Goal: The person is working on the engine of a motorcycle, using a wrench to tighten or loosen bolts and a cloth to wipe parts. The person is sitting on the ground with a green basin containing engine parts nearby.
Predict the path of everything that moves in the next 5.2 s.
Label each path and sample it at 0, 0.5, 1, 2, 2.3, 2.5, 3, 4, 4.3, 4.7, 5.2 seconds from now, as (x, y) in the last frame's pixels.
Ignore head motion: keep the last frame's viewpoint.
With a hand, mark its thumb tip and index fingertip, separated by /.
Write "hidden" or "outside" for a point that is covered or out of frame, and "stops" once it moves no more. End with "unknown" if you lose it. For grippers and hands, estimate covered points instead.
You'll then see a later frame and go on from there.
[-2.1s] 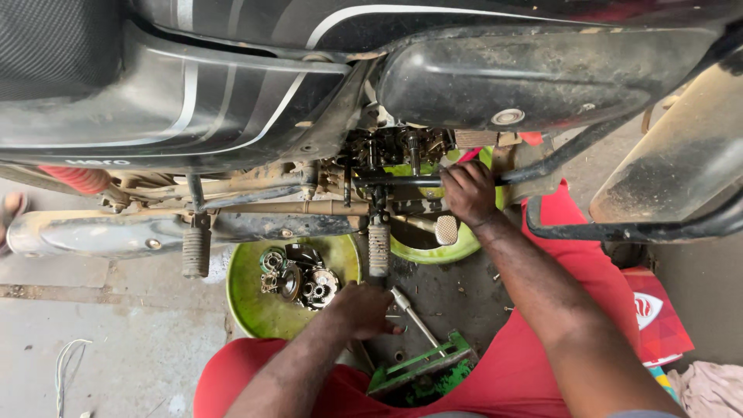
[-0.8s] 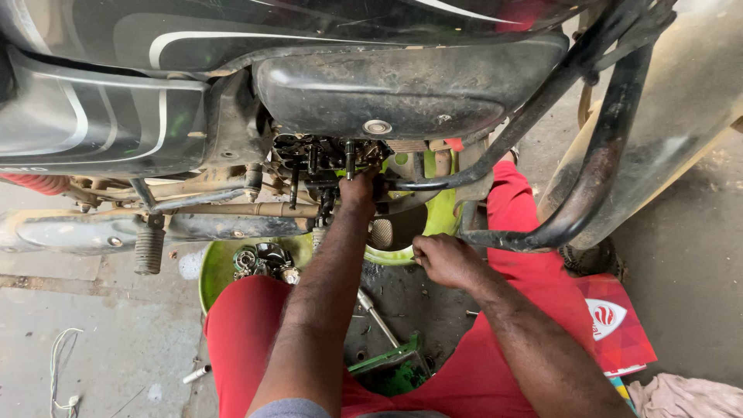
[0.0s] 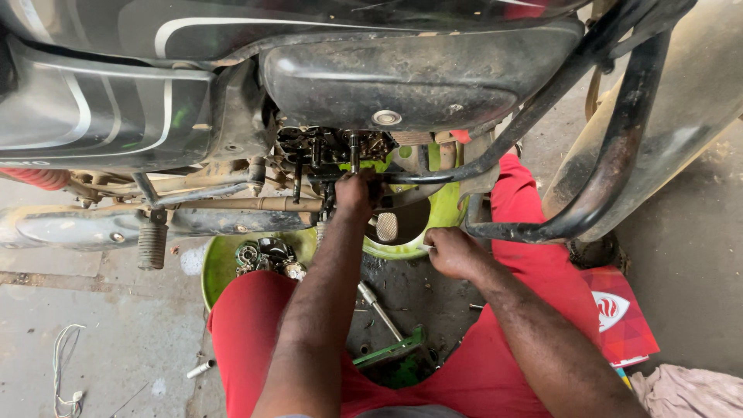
small red-handled blade tool: (425, 247) (408, 240) (404, 233) (464, 286) (526, 319) (560, 338) hidden hidden (387, 326) (378, 304) (425, 217)
teal and grey rag: hidden hidden hidden hidden (577, 374) (562, 324) (683, 343) (372, 305) (349, 303) (323, 294) (213, 271)
left hand: (372, 170)/(372, 173) (362, 192)/(356, 193) (351, 204)/(343, 192) (295, 224)/(299, 212) (294, 222)/(291, 214) (297, 222)/(296, 218) (375, 264)/(383, 260) (374, 292)/(394, 290) (376, 294)/(383, 290) (347, 280)/(352, 281) (186, 245)/(198, 238)
right hand: (430, 250)/(428, 245) (412, 242)/(411, 242) (407, 234)/(407, 239) (473, 303)/(476, 287) (609, 311)/(630, 308) (549, 347)/(586, 339) (705, 341)/(694, 343) (394, 327)/(407, 268) (376, 343)/(385, 300) (383, 319)/(379, 310) (437, 226)/(430, 214)

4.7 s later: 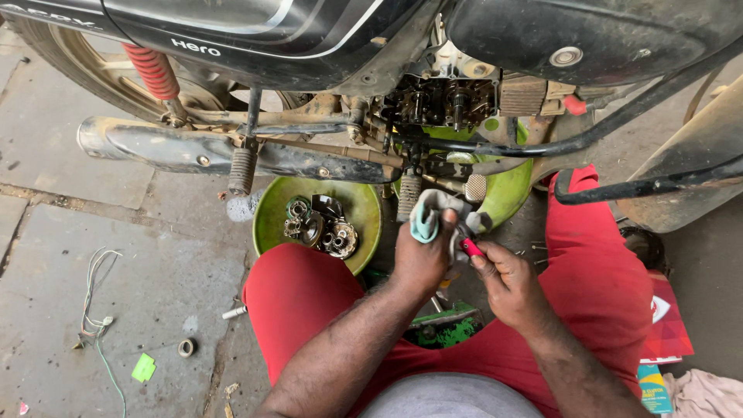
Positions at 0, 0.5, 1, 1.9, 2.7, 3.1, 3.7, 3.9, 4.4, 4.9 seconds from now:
small red-handled blade tool: (470, 247) (517, 173) (495, 134) (499, 129) (489, 129) stops
teal and grey rag: (441, 221) (324, 192) (391, 189) (400, 186) (407, 188) (408, 188) stops
left hand: (453, 216)/(452, 220) (302, 163)/(308, 160) (388, 183)/(389, 182) (472, 135)/(457, 138) (467, 138)/(454, 145) stops
right hand: (475, 261)/(469, 254) (529, 183)/(523, 171) (509, 136)/(502, 134) (503, 127)/(500, 123) (495, 131)/(495, 125) stops

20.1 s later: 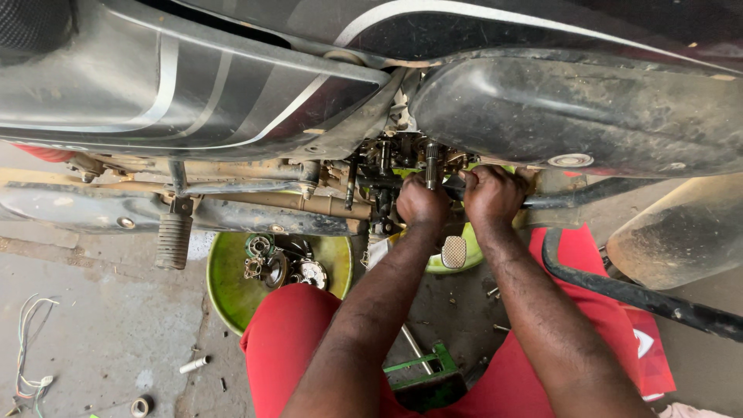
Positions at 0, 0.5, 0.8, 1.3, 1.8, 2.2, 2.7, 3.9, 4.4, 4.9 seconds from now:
small red-handled blade tool: (461, 173) (462, 174) (462, 173) (462, 173) (462, 173) (462, 173) (461, 176) (462, 176) (467, 175) (491, 237)
teal and grey rag: (380, 248) (379, 249) (380, 249) (381, 249) (381, 248) (380, 250) (381, 252) (381, 252) (400, 247) (424, 240)
left hand: (436, 185)/(426, 183) (436, 186)/(426, 186) (436, 185)/(427, 184) (436, 185)/(426, 184) (437, 182)/(426, 184) (435, 181)/(427, 182) (436, 187)/(426, 186) (437, 190)/(425, 187) (439, 182)/(426, 183) (415, 201)/(415, 203)
right hand: (467, 172)/(474, 176) (466, 173)/(475, 177) (467, 172)/(476, 176) (467, 173)/(476, 177) (467, 171)/(476, 175) (467, 170)/(475, 175) (467, 174)/(474, 178) (463, 174)/(472, 177) (469, 173)/(476, 177) (496, 237)/(500, 234)

